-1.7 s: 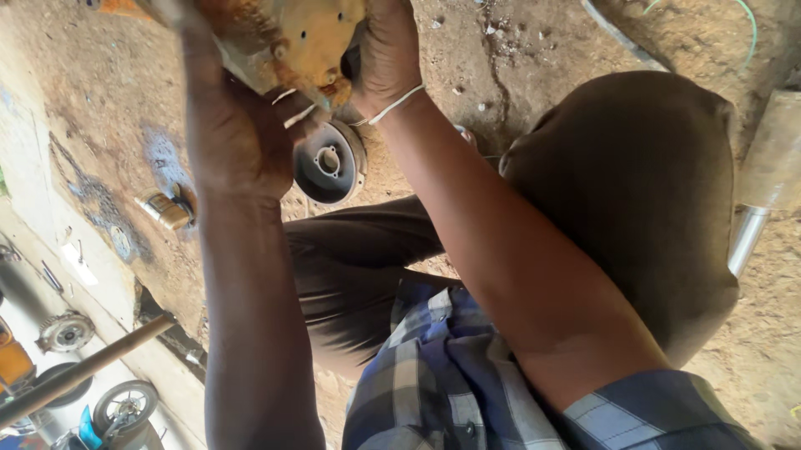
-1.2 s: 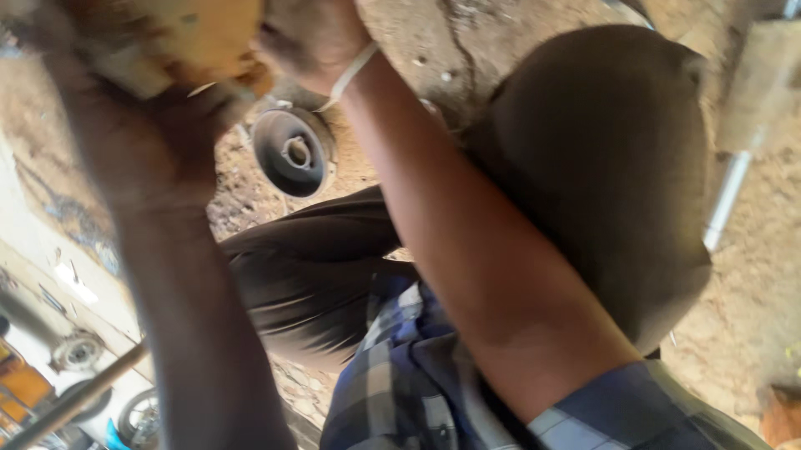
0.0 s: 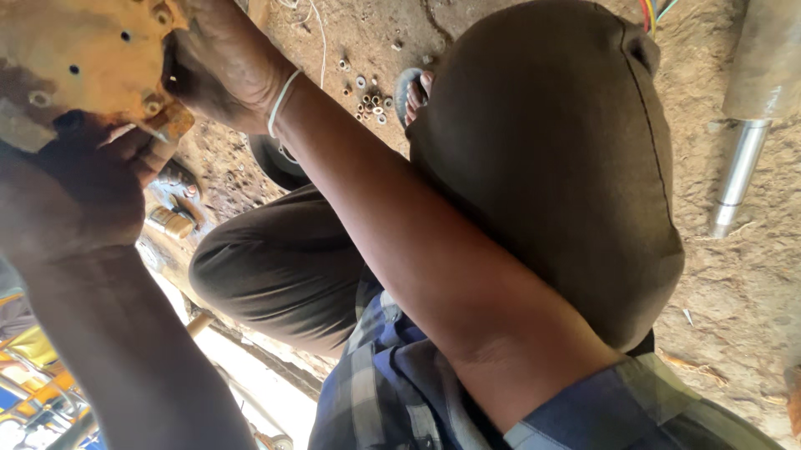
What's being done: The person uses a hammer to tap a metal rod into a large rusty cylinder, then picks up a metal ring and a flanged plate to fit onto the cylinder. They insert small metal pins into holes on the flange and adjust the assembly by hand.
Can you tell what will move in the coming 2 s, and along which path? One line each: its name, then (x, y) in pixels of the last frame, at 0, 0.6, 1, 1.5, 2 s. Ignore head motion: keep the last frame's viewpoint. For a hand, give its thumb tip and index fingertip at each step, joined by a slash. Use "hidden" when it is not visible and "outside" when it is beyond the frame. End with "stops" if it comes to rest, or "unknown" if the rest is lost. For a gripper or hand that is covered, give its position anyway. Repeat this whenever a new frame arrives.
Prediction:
rusty flanged end cap: (88, 63) (99, 68) (98, 79) (112, 100) (79, 57)
left hand: outside/(91, 76) outside/(32, 55) outside/(52, 57) outside/(58, 67) outside/(50, 81)
right hand: outside/(103, 6) outside/(109, 26) outside/(117, 31) (166, 12)/(134, 35) outside

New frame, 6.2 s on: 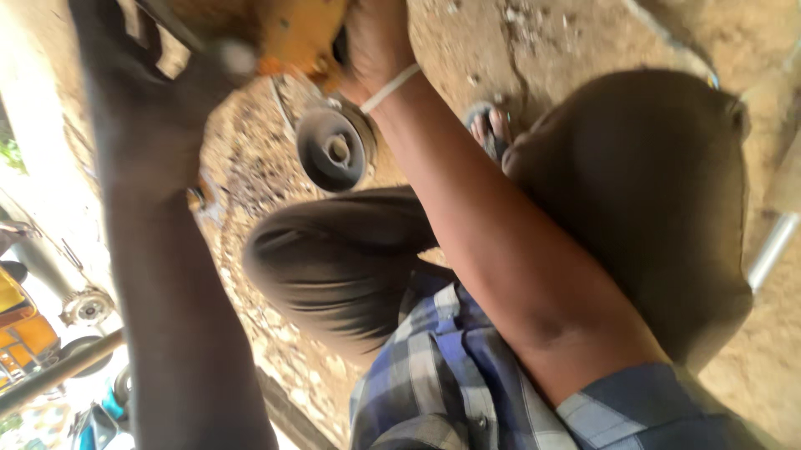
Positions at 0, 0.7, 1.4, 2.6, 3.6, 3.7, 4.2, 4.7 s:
rusty flanged end cap: (269, 31) outside outside outside outside outside outside outside
left hand: (233, 95)/outside (282, 60)/outside (252, 72)/outside (301, 54)/outside (408, 100)/(412, 97) (399, 94)/(400, 91) (323, 107)/(324, 98) (266, 117)/(245, 112)

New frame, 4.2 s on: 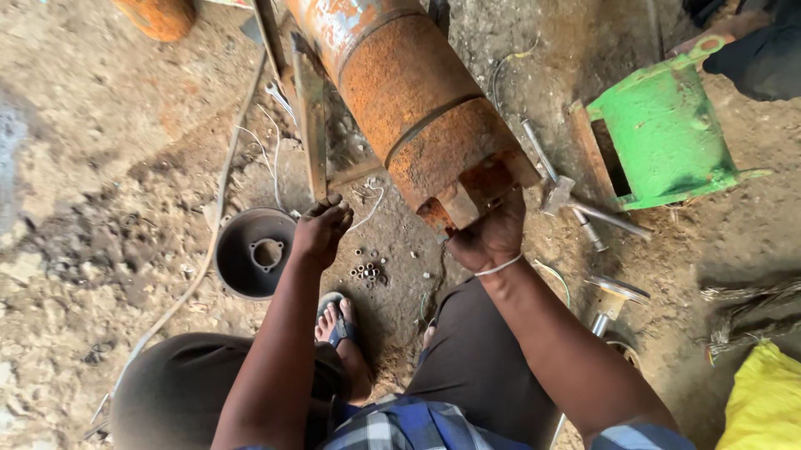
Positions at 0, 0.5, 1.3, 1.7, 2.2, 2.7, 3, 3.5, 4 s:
shiny steel nut: hidden hidden hidden hidden (398, 234) (418, 224) (429, 200) (426, 198) hidden
left hand: (337, 206)/(338, 198) (419, 226)/(407, 214) (403, 218)/(429, 202) (365, 238)/(355, 206) (406, 244)/(378, 205) (415, 231)/(409, 209) (421, 214)/(394, 199) (419, 213)/(396, 194) (427, 208)/(387, 203)
right hand: (511, 168)/(468, 149) (519, 176)/(452, 152) (521, 170)/(459, 147) (508, 159)/(465, 144) (520, 161)/(463, 142) (517, 157)/(472, 139) (520, 159)/(466, 144) (521, 159)/(462, 146) (524, 170)/(465, 152)

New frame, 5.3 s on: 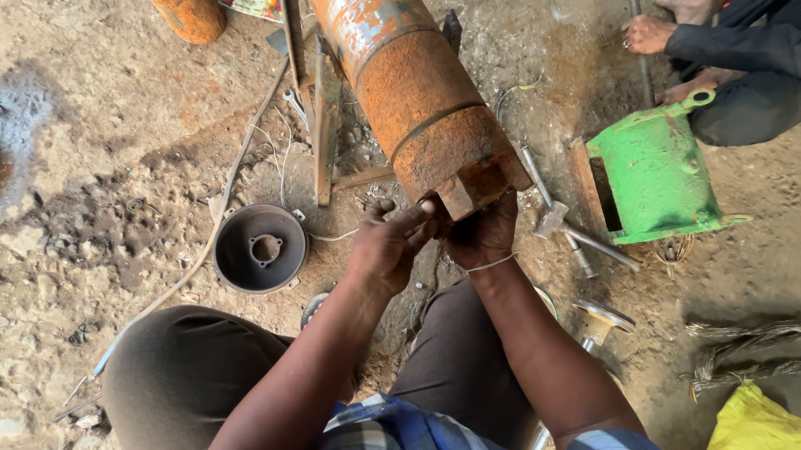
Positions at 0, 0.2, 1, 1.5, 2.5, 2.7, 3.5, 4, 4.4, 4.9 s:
rusty flanged end cap: (461, 162) (458, 163) (462, 163) (458, 164) (446, 163) (445, 164) (438, 156) (441, 154) (428, 138) (432, 143)
left hand: (423, 210)/(397, 197) (426, 208)/(390, 199) (425, 205)/(390, 194) (429, 204)/(402, 191) (425, 202)/(398, 188) (423, 202)/(402, 185) (347, 252)/(352, 242) (353, 267)/(353, 264) (344, 261)/(342, 263) (343, 245)/(342, 246)
right hand: (510, 174)/(462, 158) (507, 172)/(460, 158) (515, 176)/(463, 156) (515, 179)/(463, 156) (508, 180)/(458, 158) (508, 179)/(455, 161) (496, 170)/(451, 156) (515, 195)/(479, 184) (521, 183)/(499, 166) (483, 221)/(481, 220)

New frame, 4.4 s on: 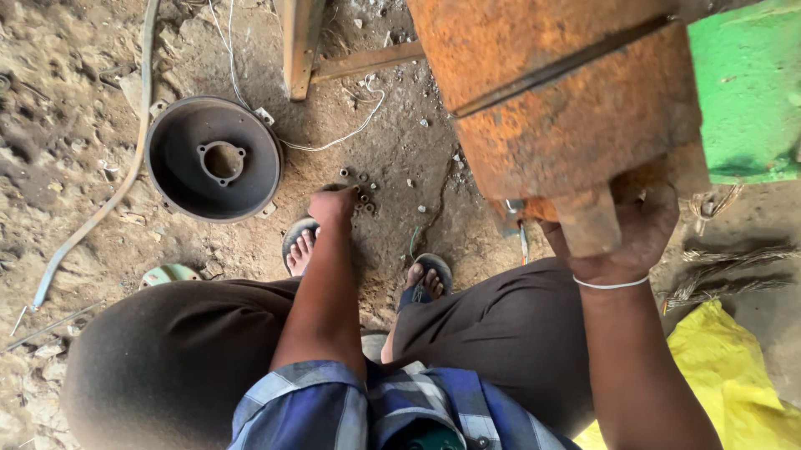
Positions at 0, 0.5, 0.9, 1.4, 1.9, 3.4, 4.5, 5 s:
small dark metal nut: hidden hidden hidden (559, 291) (559, 275) hidden hidden hidden
left hand: (346, 190)/(342, 189) (349, 183)/(346, 181) (462, 289)/(465, 270) (550, 313)/(548, 279) (545, 299)/(545, 262) (116, 8)/outside (130, 34)/outside (127, 49)/(120, 0)
right hand: (671, 170)/(630, 126) (584, 210)/(582, 209) (502, 349)/(520, 313) (578, 311)/(583, 276) (576, 307)/(586, 267) (588, 136)/(607, 111) (599, 146)/(606, 139) (590, 138)/(600, 125)

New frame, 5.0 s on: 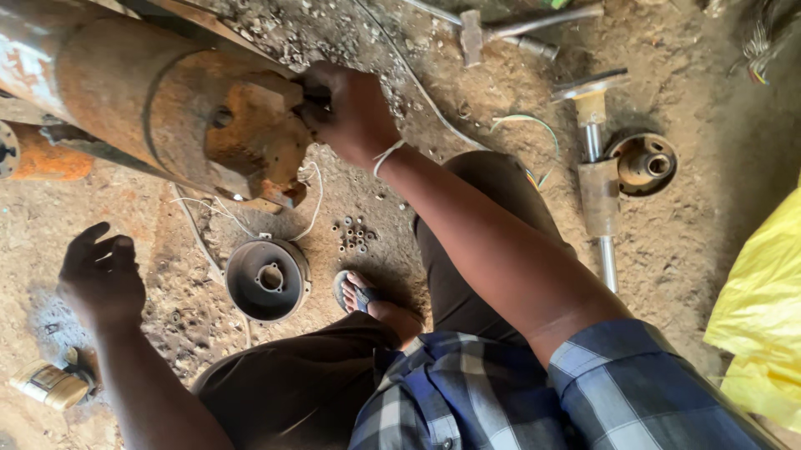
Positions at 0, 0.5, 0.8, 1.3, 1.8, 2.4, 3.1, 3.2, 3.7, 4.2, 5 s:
rusty flanged end cap: (232, 131) (232, 131) (232, 131) (232, 131) (232, 131) (232, 131) (224, 121) (233, 114) (282, 117) (213, 134) (262, 127)
left hand: (126, 247)/(110, 231) (117, 247)/(103, 231) (122, 249)/(107, 232) (119, 246)/(108, 230) (119, 254)/(107, 237) (144, 225)/(142, 209) (336, 221)/(336, 220) (340, 219)/(339, 219) (353, 218)/(344, 210) (301, 221)/(301, 222) (256, 128)/(254, 112)
right hand: (299, 103)/(299, 91) (301, 103)/(298, 83) (303, 97)/(312, 96) (295, 75)/(304, 98) (293, 94)/(292, 97) (358, 77)/(350, 74) (351, 91)/(340, 89) (358, 93)/(348, 90) (393, 92)/(380, 66) (332, 114)/(309, 97) (326, 105)/(314, 98)

